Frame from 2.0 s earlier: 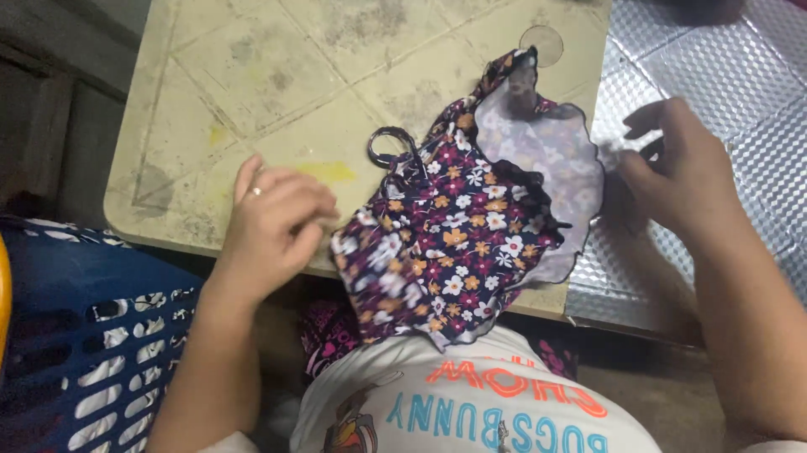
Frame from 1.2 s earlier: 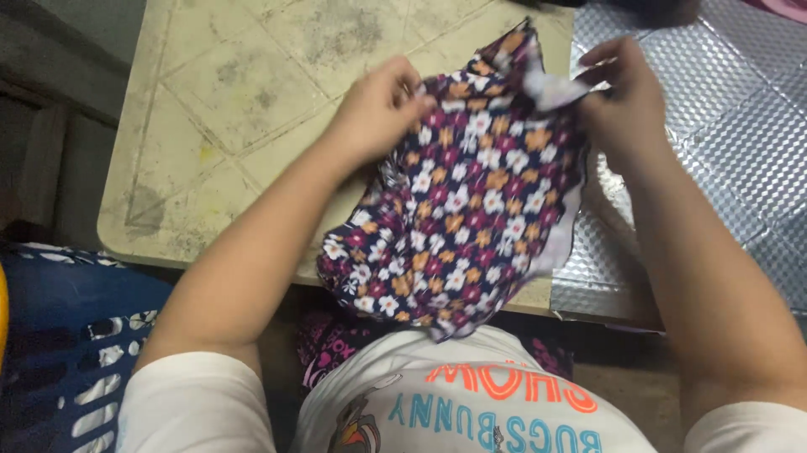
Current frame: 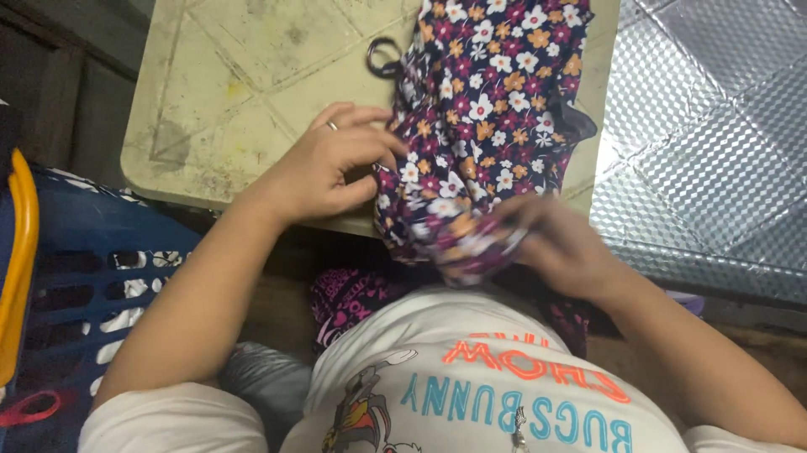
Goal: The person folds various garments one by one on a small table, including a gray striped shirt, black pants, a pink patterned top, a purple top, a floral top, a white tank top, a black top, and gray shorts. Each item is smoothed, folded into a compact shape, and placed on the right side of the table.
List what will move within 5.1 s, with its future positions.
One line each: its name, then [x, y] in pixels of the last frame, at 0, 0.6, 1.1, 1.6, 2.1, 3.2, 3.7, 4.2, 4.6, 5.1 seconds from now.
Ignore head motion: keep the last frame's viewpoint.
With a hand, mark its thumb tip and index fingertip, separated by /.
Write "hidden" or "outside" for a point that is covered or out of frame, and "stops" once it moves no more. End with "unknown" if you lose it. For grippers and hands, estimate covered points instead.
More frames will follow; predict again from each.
navy floral garment: [479, 132] [482, 128] [490, 160] [480, 167] [468, 150] [546, 150] [729, 169] [400, 76] [376, 75] [405, 143]
left hand: [374, 184]/[385, 169] [412, 131]/[401, 126] [388, 178]/[394, 165] [383, 202]/[389, 191] [467, 309]/[467, 246] [416, 227]/[406, 199] [474, 210]/[439, 173] [429, 201]/[421, 173] [415, 196]/[428, 153] [367, 207]/[387, 174]
right hand: [511, 253]/[514, 241] [516, 225]/[533, 198] [505, 339]/[534, 334] [520, 338]/[534, 330] [534, 48]/[541, 35] outside unknown

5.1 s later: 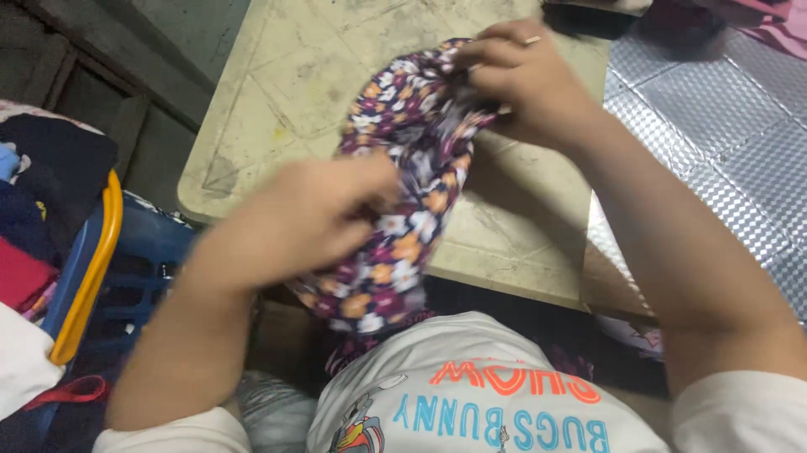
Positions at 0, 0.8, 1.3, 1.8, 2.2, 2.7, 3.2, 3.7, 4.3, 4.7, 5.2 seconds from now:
navy floral garment: [403, 176] [502, 154] [613, 76] [500, 135] [470, 139] [465, 149] [450, 140] [459, 140] [480, 148] [494, 132] [493, 141]
left hand: [369, 224]/[388, 196] [353, 105]/[372, 86] unknown
right hand: [481, 127]/[464, 98] [647, 201]/[653, 158] outside [470, 304]/[445, 290] [484, 291]/[464, 253] [539, 254]/[540, 235] [487, 90]/[501, 75] [450, 45]/outside [574, 209]/[573, 189] [462, 227]/[439, 187] [539, 118]/[521, 29]

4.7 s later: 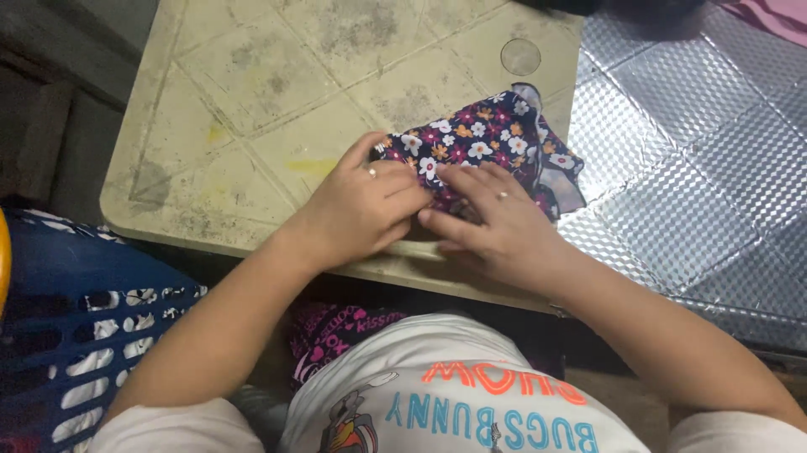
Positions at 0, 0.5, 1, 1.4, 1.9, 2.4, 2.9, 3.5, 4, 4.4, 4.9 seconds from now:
navy floral garment: [485, 151] [486, 164] outside outside outside stops
white tank top with rainbow print: hidden hidden hidden hidden hidden hidden outside hidden hidden hidden [115, 376]
left hand: [409, 221]/[420, 203] [352, 9]/outside [481, 136]/[491, 91] [493, 170]/[506, 120] [374, 233]/[354, 190] outside outside outside outside outside [156, 334]/[82, 353]
right hand: [453, 247]/[428, 209] [535, 138]/[515, 42] outside outside [356, 51]/outside outside outside outside outside outside [342, 190]/[347, 193]

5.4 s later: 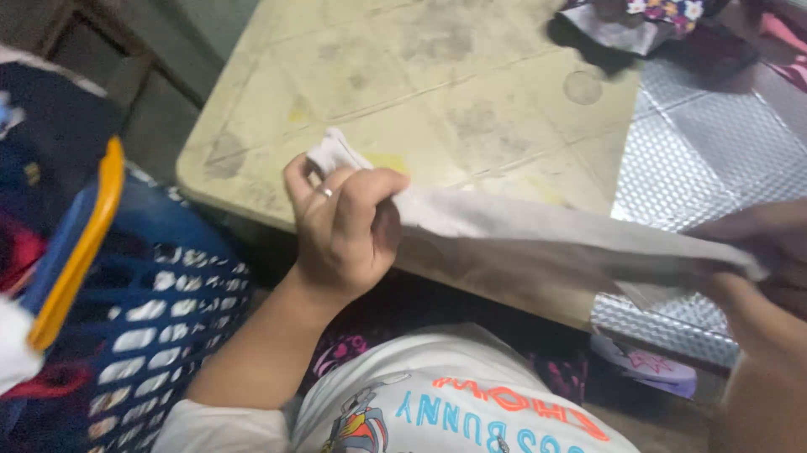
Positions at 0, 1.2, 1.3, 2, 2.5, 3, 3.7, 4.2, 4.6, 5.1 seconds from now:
white tank top with rainbow print: [530, 239] [491, 178] [492, 170] [508, 181] [501, 190] [502, 176] [502, 160] [513, 162] [507, 168] [526, 180]
left hand: [388, 187]/[391, 171] [375, 213]/[395, 202] [376, 215]/[397, 200] [436, 107]/[439, 91] [409, 164]/[425, 143] [456, 98]/[453, 91] [464, 93]/[450, 67] [447, 275]/[464, 237] [467, 260]/[469, 249] [454, 254]/[464, 238]
right hand: [697, 255]/[711, 224] [625, 294]/[621, 274] [634, 286]/[625, 275] [696, 145]/[697, 126] [619, 222]/[613, 196] [630, 111]/[635, 106] [626, 102]/[662, 69] [611, 256]/[571, 216] [601, 285]/[616, 263] [603, 308]/[635, 314]

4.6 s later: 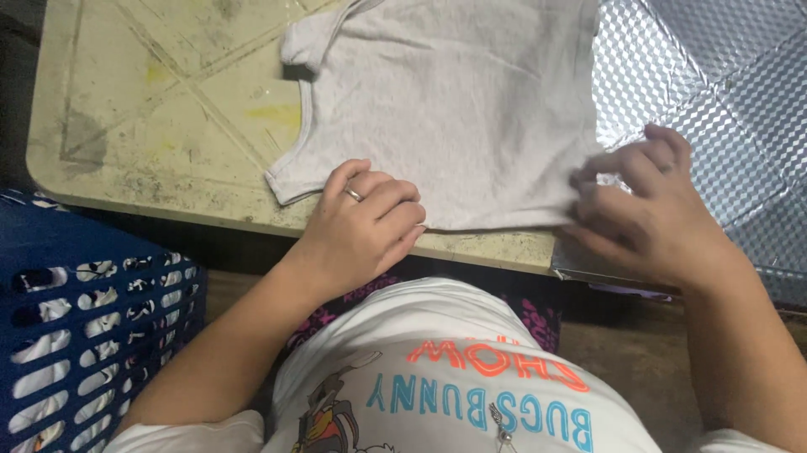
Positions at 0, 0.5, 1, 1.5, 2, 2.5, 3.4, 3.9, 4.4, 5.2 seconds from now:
white tank top with rainbow print: [448, 113] [471, 127] [480, 137] [500, 155] [500, 152] [501, 153] [485, 137] [492, 126] [510, 122] [484, 148]
left hand: [416, 232]/[416, 220] [401, 228]/[406, 210] [435, 252]/[434, 206] [619, 51]/[639, 45] [620, 49]/[601, 65] [615, 52]/[626, 34] [404, 277]/[439, 193] [397, 194]/[410, 169] [417, 141]/[404, 83] [348, 90]/[350, 89]
right hand: [569, 231]/[584, 205] [572, 260]/[604, 265] [567, 298]/[571, 254] [559, 239]/[586, 204] [557, 240]/[579, 211] [569, 236]/[581, 231] [577, 280]/[578, 268] [623, 233]/[637, 223] [613, 159]/[679, 122] [628, 184]/[638, 172]

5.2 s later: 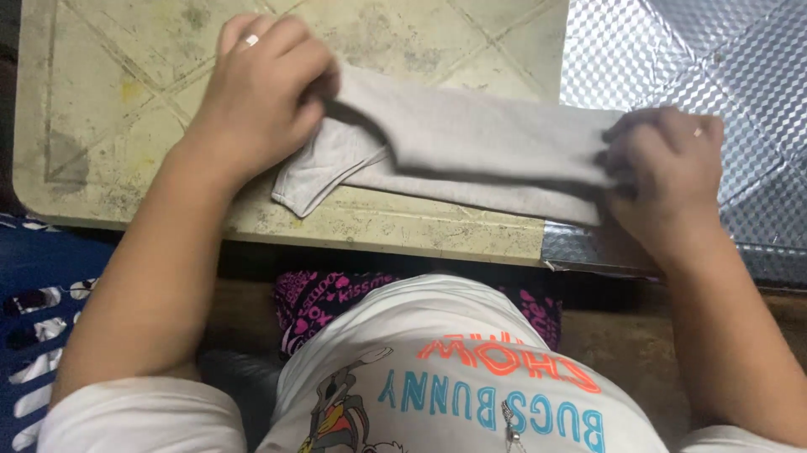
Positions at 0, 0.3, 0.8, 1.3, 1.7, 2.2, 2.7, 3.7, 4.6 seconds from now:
white tank top with rainbow print: [460, 145] [451, 147] [438, 145] [428, 141] [389, 116] [367, 148] [405, 130] outside outside
left hand: [317, 93]/[318, 92] [329, 193]/[331, 137] [278, 140]/[280, 113] [464, 281]/[442, 164] [457, 284]/[431, 198] [401, 242]/[378, 188] [279, 77]/[416, 72] [404, 93]/[452, 69] [460, 175]/[442, 83]
right hand: [610, 173]/[618, 160] [602, 214]/[590, 176] [581, 223]/[571, 190] [587, 144]/[573, 134] [317, 173]/[283, 163] [438, 171]/[454, 110] [412, 252]/[372, 239] outside outside

